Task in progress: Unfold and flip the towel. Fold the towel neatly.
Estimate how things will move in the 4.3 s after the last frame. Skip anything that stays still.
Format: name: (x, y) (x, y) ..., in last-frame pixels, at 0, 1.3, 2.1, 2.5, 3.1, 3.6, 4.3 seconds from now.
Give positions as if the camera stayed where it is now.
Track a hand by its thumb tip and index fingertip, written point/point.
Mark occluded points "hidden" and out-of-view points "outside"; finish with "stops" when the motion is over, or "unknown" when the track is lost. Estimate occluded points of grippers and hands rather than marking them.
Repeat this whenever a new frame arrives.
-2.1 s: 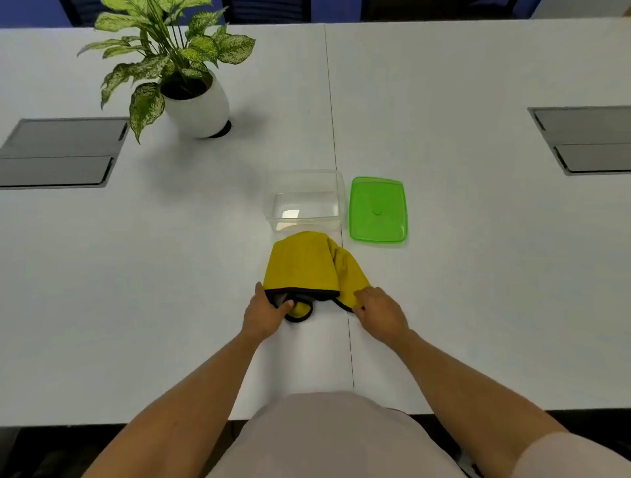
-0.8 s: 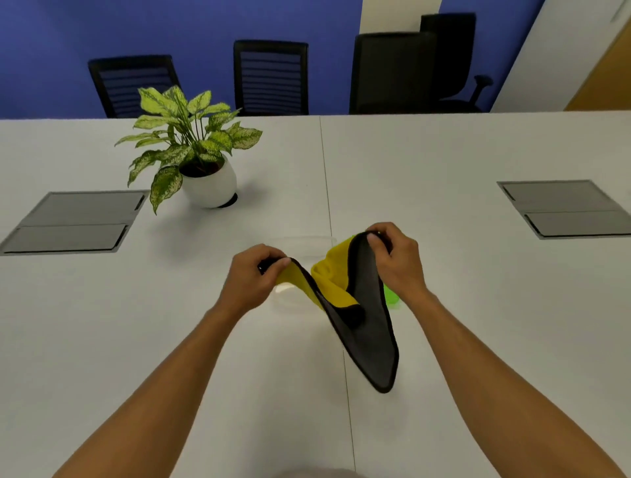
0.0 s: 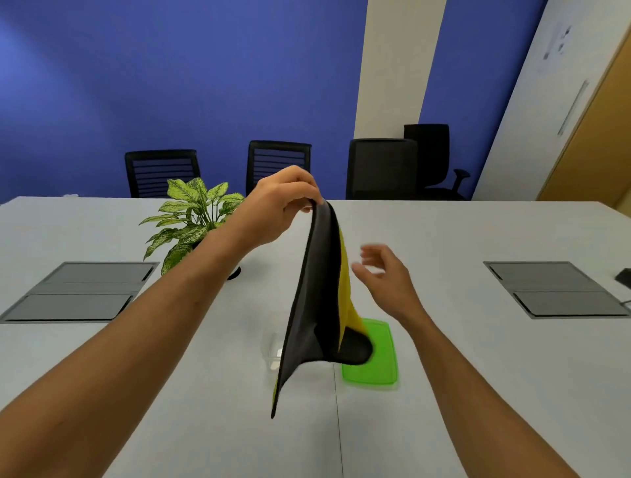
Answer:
yellow and grey towel: (321, 301) (371, 275) (329, 291) (330, 292) (323, 307) (321, 305) (347, 313)
left hand: (304, 195)/(315, 197) (317, 317)/(308, 295) (239, 229)/(243, 232) (232, 222)/(233, 223) (333, 220)/(332, 223) (342, 236)/(342, 228) (315, 252)/(304, 244)
right hand: (354, 267)/(361, 251) (380, 171)/(390, 173) (418, 241)/(414, 243) (430, 235)/(430, 240) (330, 224)/(333, 213) (333, 216)/(330, 206) (368, 222)/(359, 216)

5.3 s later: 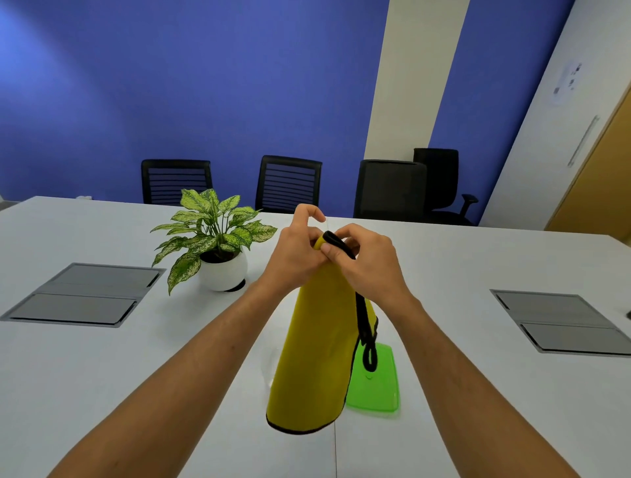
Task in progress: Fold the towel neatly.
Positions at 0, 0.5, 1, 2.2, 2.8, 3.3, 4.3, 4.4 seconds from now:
yellow and grey towel: (321, 340) (325, 312) (361, 311) (331, 322) (339, 330) (340, 329) (335, 303) (335, 302)
left hand: (332, 246)/(323, 221) (333, 278)/(325, 269) (263, 302)/(261, 305) (332, 259)/(346, 257) (338, 270)/(339, 265) (348, 273)/(343, 273) (317, 252)/(307, 235) (320, 253)/(312, 235)
right hand: (322, 241)/(330, 237) (369, 219)/(372, 222) (444, 242)/(444, 245) (341, 256)/(337, 249) (343, 275)/(337, 256) (351, 274)/(347, 268) (379, 300)/(390, 267) (371, 315)/(370, 290)

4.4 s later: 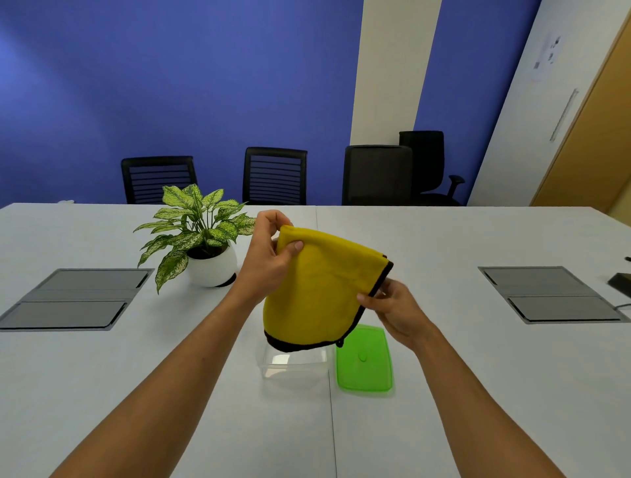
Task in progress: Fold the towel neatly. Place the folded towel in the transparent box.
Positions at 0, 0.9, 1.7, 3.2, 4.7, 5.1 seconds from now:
yellow and grey towel: (319, 288) (338, 305) (327, 311) (293, 326) (294, 346) (294, 346)
left hand: (301, 240)/(291, 222) (301, 300)/(304, 292) (274, 304)/(276, 302) (270, 324)/(269, 311) (262, 334)/(258, 330) (259, 337)/(257, 336)
right hand: (357, 298)/(355, 274) (365, 285)/(366, 275) (376, 306)/(369, 299) (314, 329)/(314, 314) (363, 345)/(382, 337) (360, 369)/(391, 356)

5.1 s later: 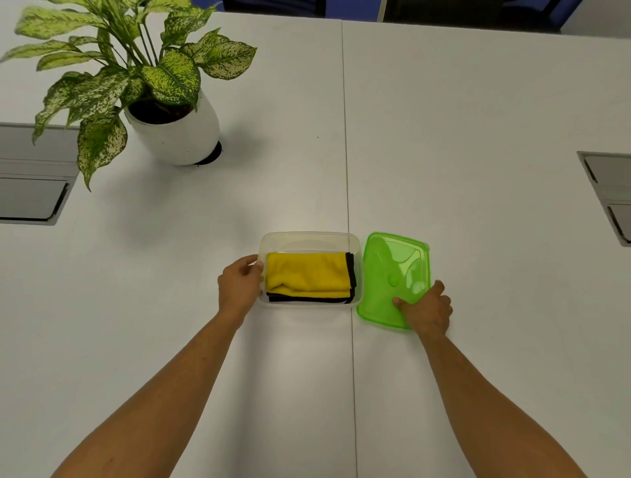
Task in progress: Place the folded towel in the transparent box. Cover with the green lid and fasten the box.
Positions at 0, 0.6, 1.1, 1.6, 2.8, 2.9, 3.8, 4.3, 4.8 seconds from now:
green plastic lid: (395, 280) (333, 227) (310, 265) (313, 267) stops
left hand: (258, 261)/(256, 256) (258, 260)/(255, 258) (261, 268)/(265, 261) (259, 264)/(264, 262) (261, 255)/(263, 263) (261, 255)/(262, 257) (265, 224)/(266, 243) (267, 224)/(268, 243) (276, 221)/(269, 238)
right hand: (393, 301)/(437, 287) (374, 261)/(360, 232) (328, 304)/(319, 265) (319, 310)/(323, 271) (318, 315)/(320, 276) (312, 313)/(320, 274) (359, 235)/(360, 255) stops

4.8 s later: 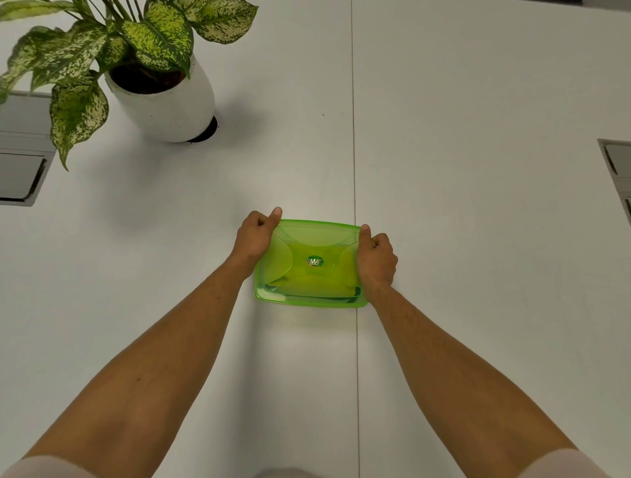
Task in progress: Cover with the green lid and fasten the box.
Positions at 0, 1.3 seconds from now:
left hand: (278, 208)/(270, 227) (260, 235)/(258, 264)
right hand: (367, 226)/(366, 250) (369, 245)/(370, 269)

